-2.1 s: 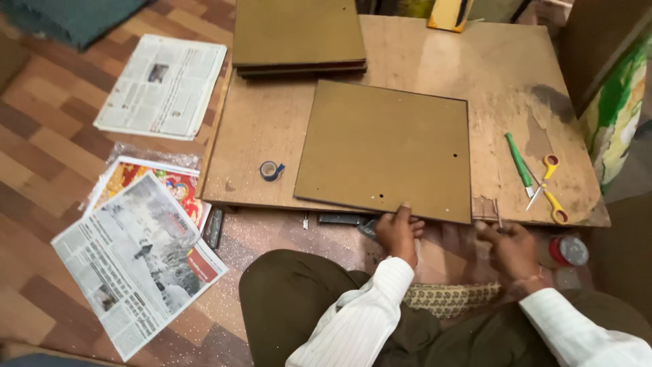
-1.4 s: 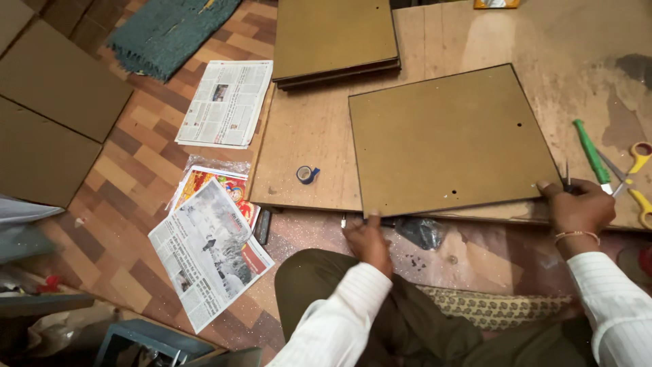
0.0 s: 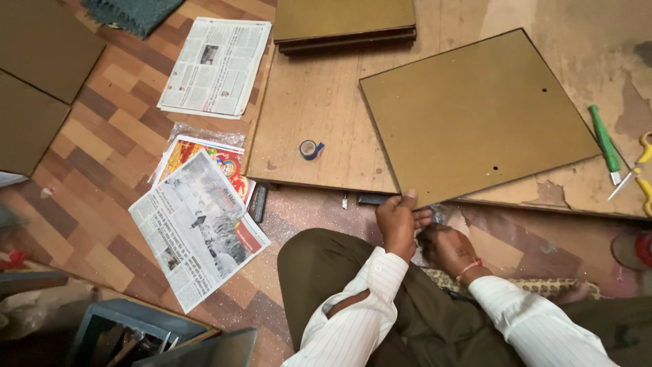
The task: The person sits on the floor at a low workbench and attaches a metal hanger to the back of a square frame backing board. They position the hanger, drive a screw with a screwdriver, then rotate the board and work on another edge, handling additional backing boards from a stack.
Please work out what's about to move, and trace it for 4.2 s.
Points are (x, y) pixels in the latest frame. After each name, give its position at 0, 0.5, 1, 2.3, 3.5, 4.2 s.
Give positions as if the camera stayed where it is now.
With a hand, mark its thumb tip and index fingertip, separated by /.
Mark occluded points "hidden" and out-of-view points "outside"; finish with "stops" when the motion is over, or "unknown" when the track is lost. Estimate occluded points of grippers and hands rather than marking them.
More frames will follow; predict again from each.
black-handled screwdriver: hidden hidden hidden (443, 293) (471, 196) (472, 201)
left hand: (415, 193)/(417, 201) (423, 193)/(421, 202) (426, 189)/(425, 198) (419, 188)/(416, 186) (416, 196)/(422, 192) (424, 197)/(427, 192)
right hand: (421, 244)/(420, 238) (455, 208)/(451, 200) (448, 193)/(442, 187) (458, 301)/(456, 290) (462, 200)/(487, 179) (459, 202)/(488, 189)

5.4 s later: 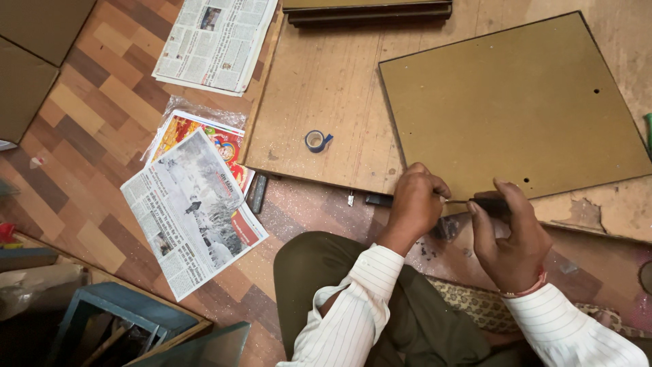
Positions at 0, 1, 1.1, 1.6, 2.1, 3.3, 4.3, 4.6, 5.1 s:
square brown backing board with dark edges: (509, 112) (507, 112) (508, 110) (508, 113) (510, 115) (518, 120) (518, 117) (523, 121) (508, 127)
black-handled screwdriver: (485, 203) (475, 202) (475, 201) (487, 199) (486, 201) (527, 229) (522, 229) (545, 239) (566, 243)
left hand: (435, 196)/(446, 193) (444, 193)/(452, 189) (445, 190)/(454, 188) (454, 187)/(462, 187) (457, 189)/(465, 185) (492, 214)/(477, 207) (498, 219)/(483, 215) (513, 233)/(499, 234) (524, 239)/(520, 235)
right hand: (476, 204)/(502, 183) (474, 208)/(486, 203) (466, 207)/(482, 203) (484, 197)/(512, 204) (482, 204)/(491, 201) (530, 238)/(522, 220) (527, 237)/(521, 224) (563, 256)/(557, 250) (560, 248)/(558, 239)

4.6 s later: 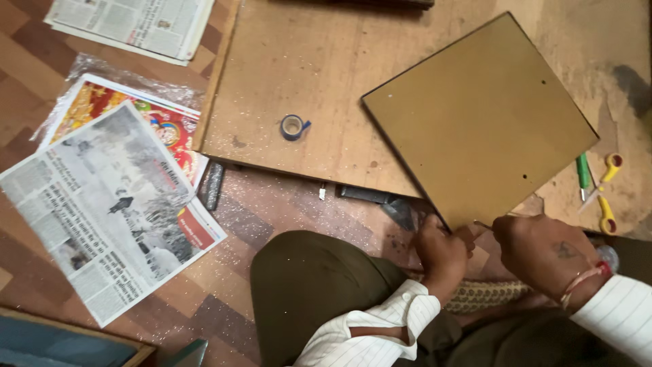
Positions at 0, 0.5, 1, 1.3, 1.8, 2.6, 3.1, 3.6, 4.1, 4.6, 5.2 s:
square brown backing board with dark edges: (481, 120) (468, 125) (468, 122) (467, 124) (467, 122) (469, 122) (471, 124) (464, 122) (471, 112) (462, 114) (460, 113)
black-handled screwdriver: (495, 228) (513, 231) (513, 235) (517, 232) (513, 235) (518, 232) (517, 232) (546, 244) (505, 191) (488, 181) (484, 183)
left hand: (470, 224)/(457, 225) (479, 229)/(475, 225) (482, 229)/(479, 228) (482, 229)/(480, 228) (482, 229)/(475, 222) (481, 236)/(478, 228) (483, 235)/(477, 225) (481, 228)/(469, 229) (449, 200)/(452, 187) (449, 195)/(457, 185) (438, 195)/(451, 188)
right hand: (511, 243)/(504, 237) (509, 235)/(505, 228) (517, 240)/(509, 234) (523, 239)/(517, 227) (516, 250)/(500, 226) (526, 231)/(521, 232) (529, 242)/(519, 233) (554, 250)/(546, 241) (505, 196)/(520, 168) (486, 184)/(496, 163) (481, 183)/(490, 164)

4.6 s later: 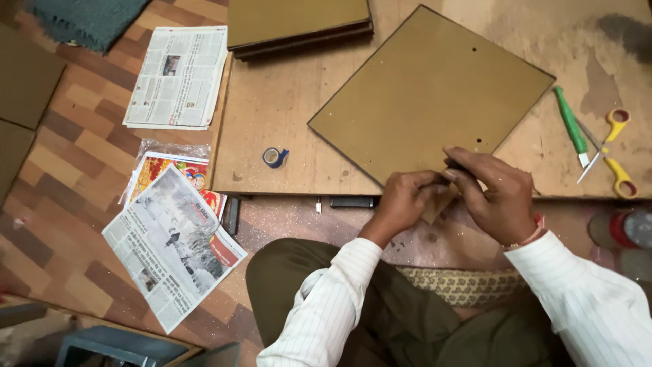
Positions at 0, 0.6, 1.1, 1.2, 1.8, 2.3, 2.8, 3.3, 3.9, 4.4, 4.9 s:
black-handled screwdriver: (451, 166) (450, 168) (448, 168) (448, 168) (457, 176) (451, 178) (455, 176) (466, 177) (449, 169) (445, 174) (449, 175)
right hand: (452, 169)/(453, 148) (449, 169)/(449, 150) (449, 169)/(448, 149) (449, 170)/(448, 149) (449, 177)/(456, 164) (453, 180)/(451, 163) (459, 179)/(453, 157) (458, 178)/(462, 151) (457, 172)/(456, 152) (456, 175)/(445, 154) (455, 175)/(451, 155)

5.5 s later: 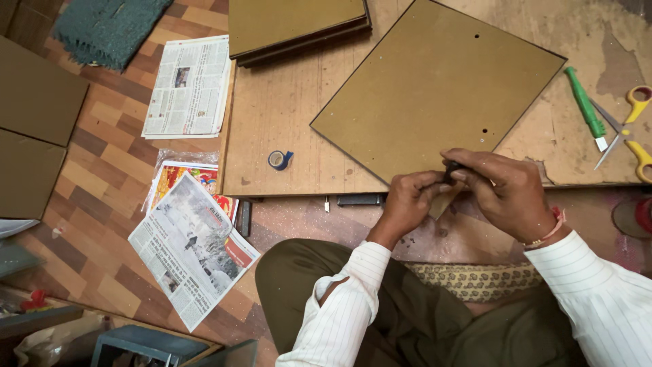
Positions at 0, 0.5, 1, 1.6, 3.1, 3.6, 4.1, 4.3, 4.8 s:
black-handled screwdriver: (451, 169) (454, 169) (448, 162) (436, 161) (462, 175) (469, 169) (465, 173) (467, 170) (479, 170)
right hand: (461, 171)/(450, 150) (459, 172)/(453, 154) (473, 156)/(470, 135) (528, 140)/(521, 137) (458, 171)/(458, 162) (461, 166)/(466, 162) (466, 171)/(461, 161) (465, 169)/(464, 161) (458, 165)/(480, 169)

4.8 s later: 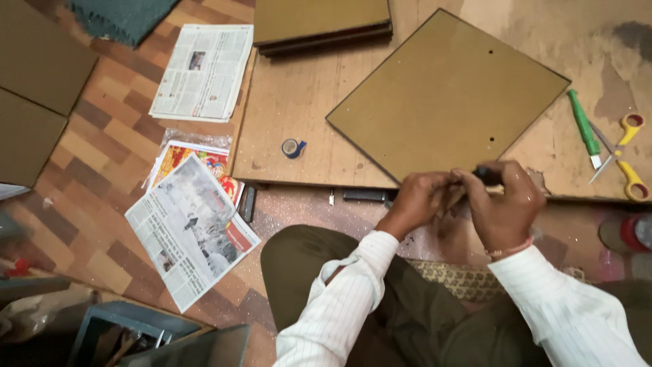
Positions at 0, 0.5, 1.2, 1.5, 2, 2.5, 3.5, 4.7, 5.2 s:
square brown backing board with dark edges: (446, 110) (443, 113) (413, 119) (414, 111) (416, 113) (417, 117) (423, 113) stops
black-handled screwdriver: (483, 175) (462, 206) (514, 170) (454, 219) (417, 233) (456, 212) (458, 180) (444, 196) (463, 184)
left hand: (447, 186)/(457, 176) (354, 122)/(332, 104) (358, 188)/(344, 189) (353, 170)/(344, 160) (390, 186)/(390, 187) (419, 186)/(418, 194) (431, 188)/(432, 189) (430, 187)/(431, 188) (428, 183)/(426, 187)
right hand: (464, 169)/(483, 174) (437, 199)/(445, 192) (494, 173)/(508, 158) (442, 223)/(440, 218) (411, 238)/(408, 231) (437, 213)/(435, 206) (449, 184)/(444, 173) (447, 201)/(439, 180) (452, 184)/(450, 167)

